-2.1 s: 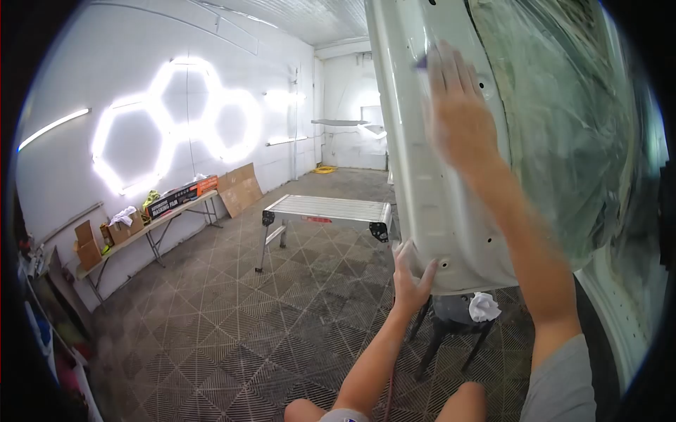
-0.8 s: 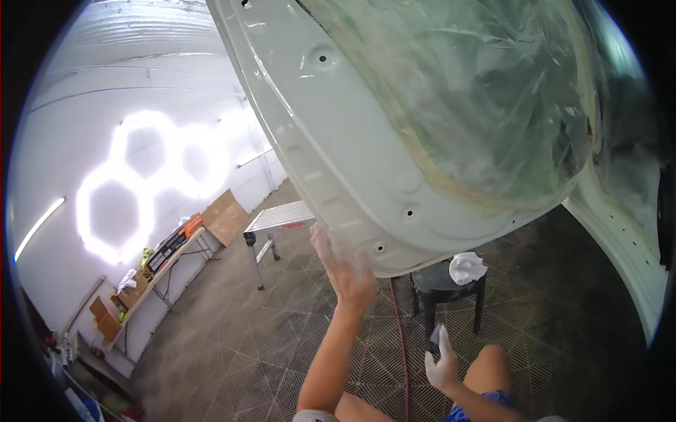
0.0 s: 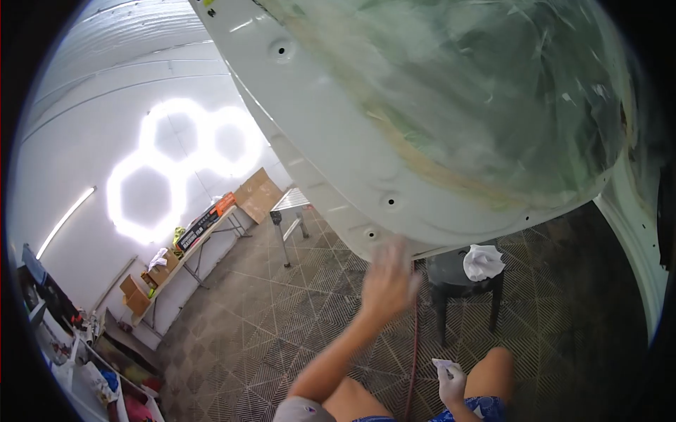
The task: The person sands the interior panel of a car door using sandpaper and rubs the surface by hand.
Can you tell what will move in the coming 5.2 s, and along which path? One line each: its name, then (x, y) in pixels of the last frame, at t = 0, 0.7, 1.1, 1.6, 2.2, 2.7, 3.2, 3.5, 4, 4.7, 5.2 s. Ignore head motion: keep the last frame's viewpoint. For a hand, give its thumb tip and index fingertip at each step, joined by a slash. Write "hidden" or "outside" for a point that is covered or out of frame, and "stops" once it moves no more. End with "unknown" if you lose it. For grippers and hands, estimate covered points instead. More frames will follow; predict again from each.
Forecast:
purple sandpaper piece: (444, 365) (421, 368) (433, 368) (432, 371) (435, 360) (307, 229) (287, 144) (287, 132) (283, 123) (306, 153) (249, 84)
left hand: (420, 278)/(403, 247) (420, 366)/(425, 364) (431, 356)/(437, 361) (430, 366)/(422, 369) (435, 348)/(442, 353) (314, 236)/(302, 226) (321, 151)/(306, 131) (330, 139)/(307, 112) (332, 130)/(299, 100) (360, 170)/(318, 129) (301, 92)/(263, 66)
right hand: (442, 366)/(439, 363) (422, 372)/(420, 373) (436, 366)/(429, 375) (438, 367)/(434, 371) (438, 370)/(432, 368) (422, 385)/(420, 385) (424, 355)/(425, 357) (481, 248)/(484, 246) (477, 219)/(477, 213) stops

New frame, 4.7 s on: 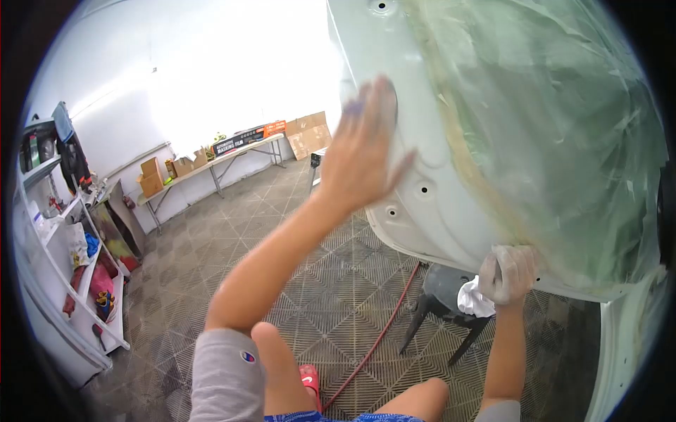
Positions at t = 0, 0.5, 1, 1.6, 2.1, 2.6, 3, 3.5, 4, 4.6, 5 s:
purple sandpaper piece: (368, 107) (340, 21) (353, 47) (369, 97) (381, 139) (399, 128) (399, 122) (388, 35) (403, 100) (384, 46) (401, 96)
left hand: (411, 146)/(389, 89) (388, 49)/(360, 12) (396, 68)/(365, 14) (407, 133)/(390, 80) (424, 177)/(395, 120) (438, 171)/(414, 111) (432, 156)/(412, 97) (426, 76)/(404, 26) (437, 144)/(416, 85) (427, 82)/(394, 28) (432, 140)/(417, 81)

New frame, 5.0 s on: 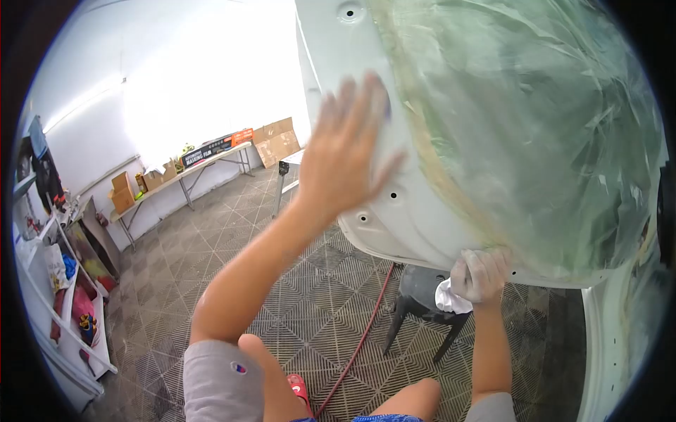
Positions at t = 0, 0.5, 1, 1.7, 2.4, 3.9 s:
purple sandpaper piece: (367, 103) (356, 86) (397, 169) (380, 151) (371, 104) (435, 283)
left hand: (399, 147)/(383, 88) (401, 124)/(365, 69) (434, 213)/(407, 156) (417, 188)/(389, 128) (403, 145)/(383, 88) (418, 327)/(426, 269)
right hand: (467, 257)/(468, 251) (465, 256)/(466, 251) (465, 258)/(467, 253) (467, 256)/(468, 252) (466, 257)/(467, 251) (427, 302)/(437, 268)

